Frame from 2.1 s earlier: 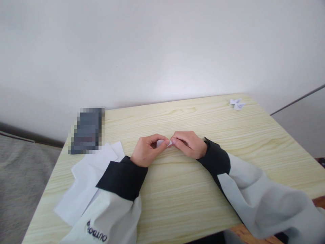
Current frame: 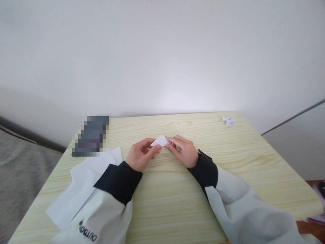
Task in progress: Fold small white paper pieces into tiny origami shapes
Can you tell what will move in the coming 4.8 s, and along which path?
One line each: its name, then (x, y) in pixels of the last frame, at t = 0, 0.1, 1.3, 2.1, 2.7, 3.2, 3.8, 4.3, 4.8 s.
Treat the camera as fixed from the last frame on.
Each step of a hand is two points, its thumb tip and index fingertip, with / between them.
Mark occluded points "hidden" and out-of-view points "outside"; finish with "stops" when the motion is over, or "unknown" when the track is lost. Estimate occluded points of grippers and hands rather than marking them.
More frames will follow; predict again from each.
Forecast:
small folded white paper: (161, 141) (160, 141) (156, 143) (157, 145) (158, 146) (160, 147) (159, 147) (161, 150) (159, 151)
left hand: (161, 146)/(160, 143) (162, 148)/(158, 136) (159, 145)/(158, 140) (160, 148)/(160, 142) (160, 148)/(161, 141) (160, 148)/(160, 140) (157, 141)/(162, 143) stops
right hand: (166, 147)/(163, 140) (166, 146)/(162, 141) (161, 148)/(160, 150) (160, 151)/(160, 151) (160, 151)/(160, 152) (162, 150)/(160, 147) (163, 149)/(161, 150) (159, 149)/(165, 152) (158, 150)/(165, 153)

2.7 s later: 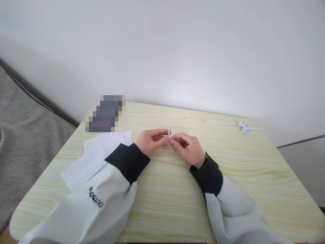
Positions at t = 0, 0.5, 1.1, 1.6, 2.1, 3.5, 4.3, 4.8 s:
left hand: (172, 138)/(172, 132) (171, 138)/(171, 132) (170, 131)/(173, 135) (173, 135)/(174, 136) (172, 134)/(173, 137) (172, 138)/(171, 136) (172, 136)/(171, 136) (170, 135)/(169, 135)
right hand: (170, 142)/(170, 142) (172, 141)/(171, 138) (174, 140)/(171, 142) (170, 140)/(175, 144) (169, 140)/(174, 145) (174, 138)/(178, 147) stops

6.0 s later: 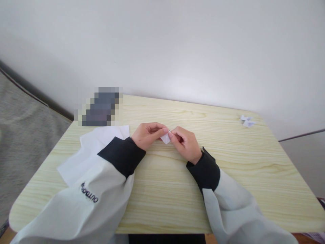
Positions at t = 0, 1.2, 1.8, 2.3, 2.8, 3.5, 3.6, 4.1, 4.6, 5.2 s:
small folded white paper: (166, 138) (168, 131) (170, 137) (168, 132) (167, 132) (172, 137) stops
left hand: (170, 131)/(169, 132) (173, 139)/(169, 137) (175, 138)/(171, 145) (172, 133)/(169, 139) (172, 137)/(169, 139) (168, 141)/(169, 137) (169, 142)/(170, 138) (170, 141)/(169, 137) (167, 137)/(168, 136) (167, 135)/(168, 135)
right hand: (170, 136)/(172, 142) (173, 132)/(172, 137) (173, 132)/(171, 138) (172, 133)/(171, 140) (172, 133)/(173, 140) (173, 143)/(171, 135) (174, 141)/(172, 136) (175, 141)/(171, 138) (175, 136)/(174, 137) (172, 132)/(175, 136)

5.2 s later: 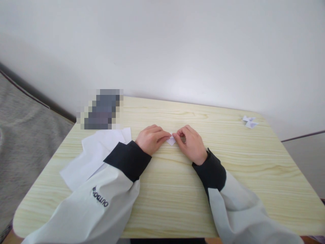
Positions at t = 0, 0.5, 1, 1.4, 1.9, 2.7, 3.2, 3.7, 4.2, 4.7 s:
left hand: (169, 137)/(170, 136) (168, 136)/(169, 134) (167, 135)/(168, 132) (172, 136)/(170, 134) (172, 135)/(169, 138) (171, 138)/(170, 140) (173, 139)/(172, 138) (172, 140)/(166, 151) (172, 141)/(168, 148) (172, 139)/(169, 147)
right hand: (174, 134)/(177, 138) (173, 134)/(176, 134) (174, 136)/(175, 135) (174, 135)/(176, 137) (174, 138)/(177, 146) (172, 142)/(178, 149) (175, 139)/(180, 147) (174, 140)/(178, 147) (174, 141)/(177, 148) (173, 142)/(179, 149)

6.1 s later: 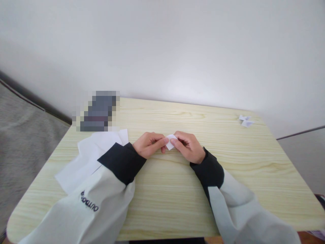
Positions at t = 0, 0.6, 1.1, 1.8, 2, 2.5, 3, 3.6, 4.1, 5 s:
small folded white paper: (171, 142) (167, 146) (168, 141) (170, 139) (170, 139) (168, 141) (169, 138) (167, 140) (167, 135) (169, 133)
left hand: (170, 141)/(164, 153) (170, 139)/(167, 146) (168, 137)/(165, 146) (168, 141)/(164, 149) (169, 140)/(165, 148) (168, 137)/(166, 144) (170, 139)/(168, 139) (169, 140)/(165, 142) (169, 138)/(166, 134) (167, 137)/(165, 135)
right hand: (172, 141)/(174, 148) (171, 141)/(179, 151) (172, 137)/(178, 147) (173, 136)/(170, 134) (174, 136)/(169, 135) (171, 140)/(170, 143) (174, 136)/(174, 145) (172, 137)/(172, 139) (174, 135)/(175, 136) (172, 139)/(172, 132)

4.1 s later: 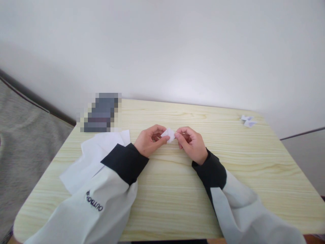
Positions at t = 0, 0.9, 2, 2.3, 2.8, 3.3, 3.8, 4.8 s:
left hand: (171, 139)/(168, 135) (169, 137)/(166, 136) (169, 138)/(170, 137) (170, 138)/(169, 135) (170, 136)/(170, 135) (167, 133)/(168, 132) (165, 137)/(168, 137) (166, 137)/(166, 137)

